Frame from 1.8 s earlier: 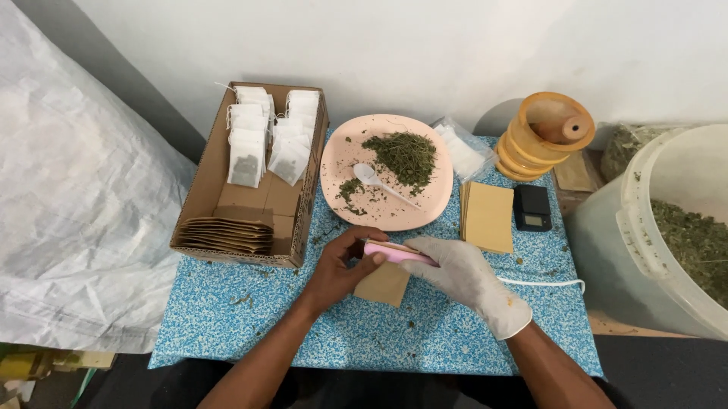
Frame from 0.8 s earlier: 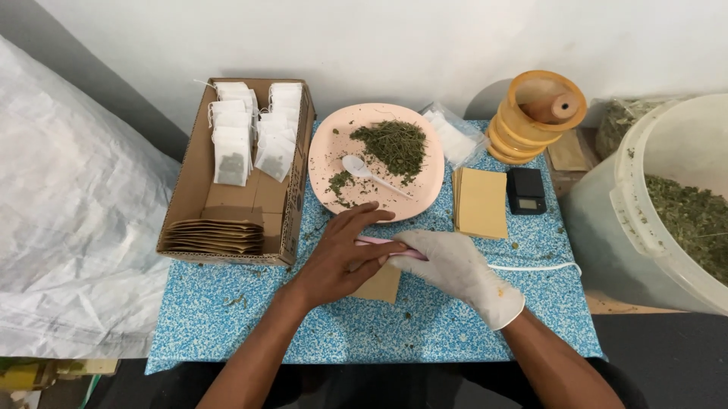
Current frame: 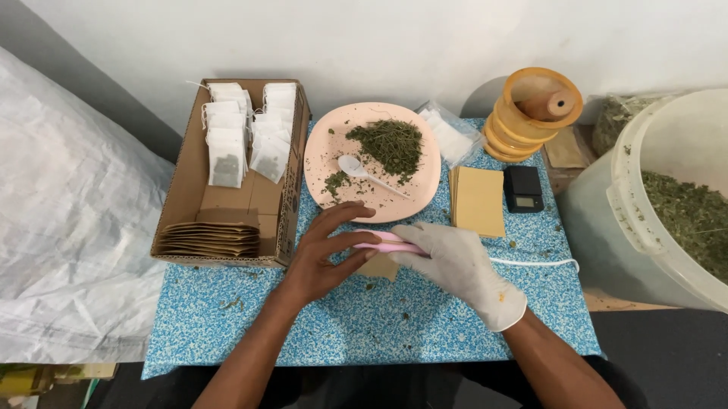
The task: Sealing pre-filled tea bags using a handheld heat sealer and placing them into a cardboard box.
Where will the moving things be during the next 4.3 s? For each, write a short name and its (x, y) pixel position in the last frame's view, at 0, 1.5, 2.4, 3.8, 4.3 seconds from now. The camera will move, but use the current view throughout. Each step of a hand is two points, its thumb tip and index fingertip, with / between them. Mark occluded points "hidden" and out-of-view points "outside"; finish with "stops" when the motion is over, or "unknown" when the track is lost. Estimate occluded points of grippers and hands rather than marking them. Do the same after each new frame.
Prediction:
left hand: (373, 248)/(381, 239) (372, 249)/(385, 245) (383, 266)/(391, 253) (375, 260)/(375, 241) (377, 253)/(390, 234)

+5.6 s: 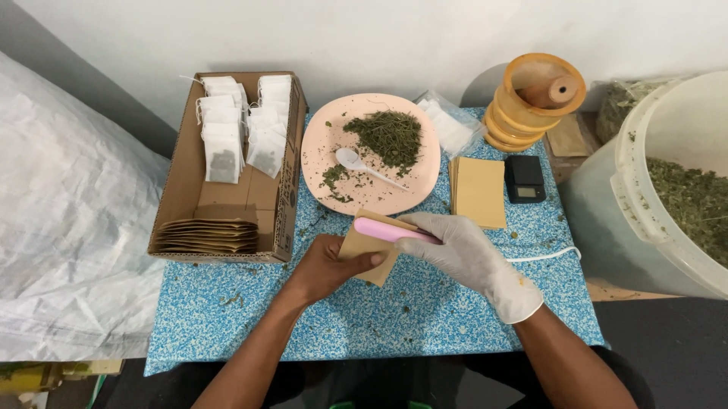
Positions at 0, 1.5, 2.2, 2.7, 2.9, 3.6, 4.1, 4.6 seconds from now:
left hand: (384, 258)/(385, 257) (375, 244)/(375, 263) (386, 262)/(384, 262) (386, 258)/(386, 256) (379, 257)/(381, 257) (376, 247)/(378, 263) stops

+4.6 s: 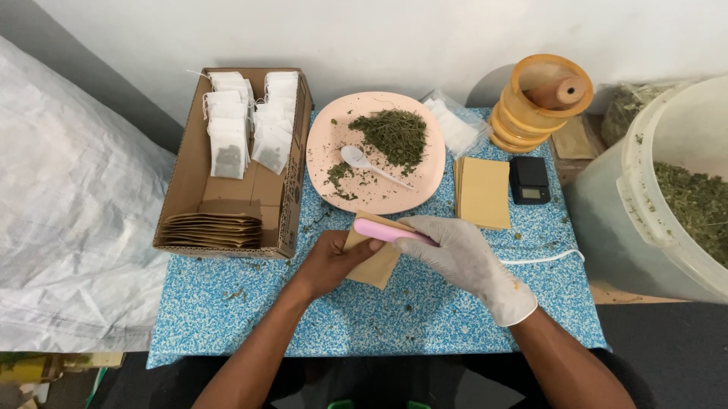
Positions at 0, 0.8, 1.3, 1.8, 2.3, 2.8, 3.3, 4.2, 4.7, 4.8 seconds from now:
pink handheld heat sealer: (397, 233) (407, 225) (426, 222) (412, 248) (414, 249) (418, 257) stops
brown paper pouch: (373, 252) (368, 247) (340, 220) (341, 220) (349, 223) (360, 216) (375, 221) (388, 233) stops
left hand: (379, 241)/(382, 259) (380, 234)/(367, 265) (344, 203)/(349, 227) (342, 205)/(352, 223) (346, 208)/(360, 234) (343, 214)/(374, 213) (349, 209)/(368, 200) (369, 232)/(384, 215) (377, 234)/(388, 225) (374, 235)/(385, 227)
right hand: (391, 247)/(395, 224) (399, 241)/(401, 215) (424, 240)/(422, 206) (408, 270)/(409, 236) (406, 271)/(410, 232) (397, 229)/(394, 220) (413, 221)/(410, 211) (414, 224)/(409, 216) (404, 230)/(397, 225) (404, 230)/(399, 223)

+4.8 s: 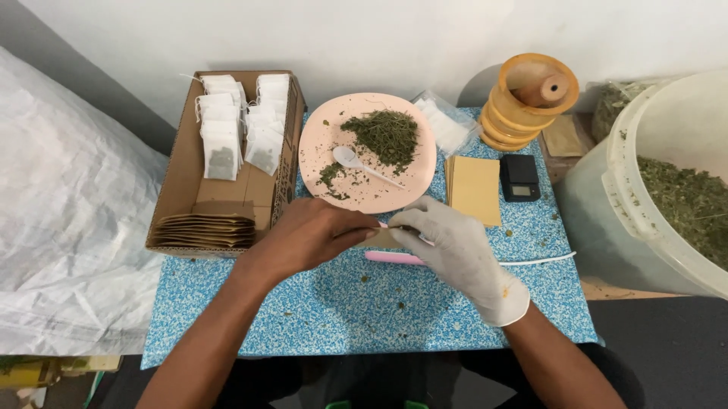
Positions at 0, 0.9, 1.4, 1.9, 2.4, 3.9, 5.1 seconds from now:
brown paper pouch: (381, 236) (214, 194) (221, 206) (224, 208) (226, 213) hidden hidden
white filled tea bag: (220, 156) (220, 156) (220, 156) (220, 156) (220, 156) (219, 149) (377, 203)
left hand: (364, 234)/(375, 226) (196, 188)/(204, 179) (211, 202)/(216, 190) (207, 205)/(212, 198) (213, 204)/(222, 196) (225, 156)/(216, 161) (375, 226)/(371, 225)
right hand: (394, 228)/(389, 221) (420, 205)/(414, 200) (415, 210)/(409, 203) (415, 207)/(408, 202) (414, 209)/(407, 203) (408, 212)/(403, 208) (378, 232)/(386, 208)

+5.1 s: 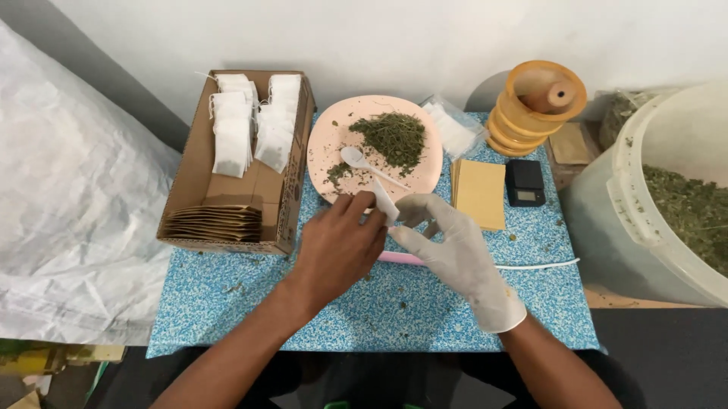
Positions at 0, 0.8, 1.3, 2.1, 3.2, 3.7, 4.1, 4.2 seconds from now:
pink handheld heat sealer: (407, 258) (407, 258) (407, 258) (407, 258) (408, 245) (414, 236) (426, 231) (415, 231)
white filled tea bag: (384, 202) (394, 235) (403, 243) (397, 243) (362, 233) (359, 234) (370, 240) (377, 249)
left hand: (382, 225)/(378, 223) (379, 233)/(370, 196) (360, 224)/(363, 221) (392, 258)/(384, 207) (355, 236)/(344, 180) (352, 238)/(347, 185) (361, 247)/(359, 194) (367, 252)/(367, 200)
right hand: (385, 230)/(392, 208) (409, 225)/(401, 216) (414, 231)/(404, 221) (404, 234)/(394, 224) (406, 271)/(422, 233) (421, 261)/(425, 233) (441, 248)/(434, 218) (431, 251)/(426, 219)

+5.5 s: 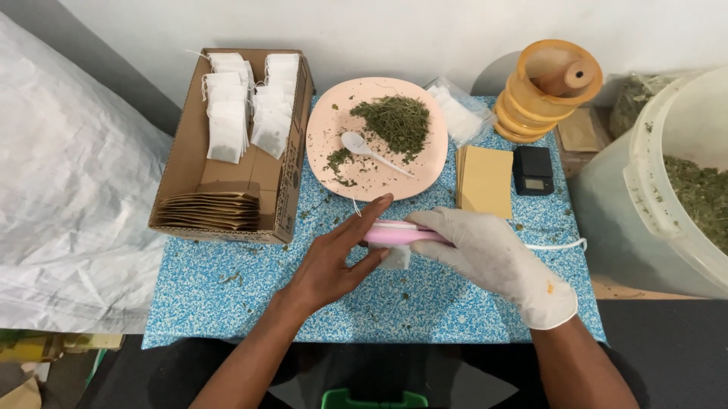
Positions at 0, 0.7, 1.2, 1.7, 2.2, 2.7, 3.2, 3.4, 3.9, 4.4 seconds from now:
pink handheld heat sealer: (408, 234) (400, 240) (400, 237) (404, 237) (402, 237) (402, 236) (401, 239) (403, 241) (397, 246) (397, 236)
white filled tea bag: (391, 251) (388, 234) (386, 230) (385, 230) (384, 229) (390, 233) (385, 233) (384, 232) (388, 237) (385, 229)
left hand: (385, 254)/(389, 201) (380, 252)/(382, 222) (379, 249)/(384, 222) (378, 246)/(398, 236) (377, 245)/(393, 242) (380, 246)/(390, 239) (373, 252)/(401, 250) (375, 252)/(399, 246) (375, 256)/(388, 232) (372, 251)/(352, 179)
right hand: (415, 247)/(405, 219) (400, 259)/(398, 229) (401, 250)/(391, 228) (401, 249)/(393, 229) (401, 248)/(394, 231) (400, 247)/(393, 227) (401, 251)/(392, 232) (400, 255)/(390, 233) (397, 260)/(389, 237) (393, 254)/(388, 238)

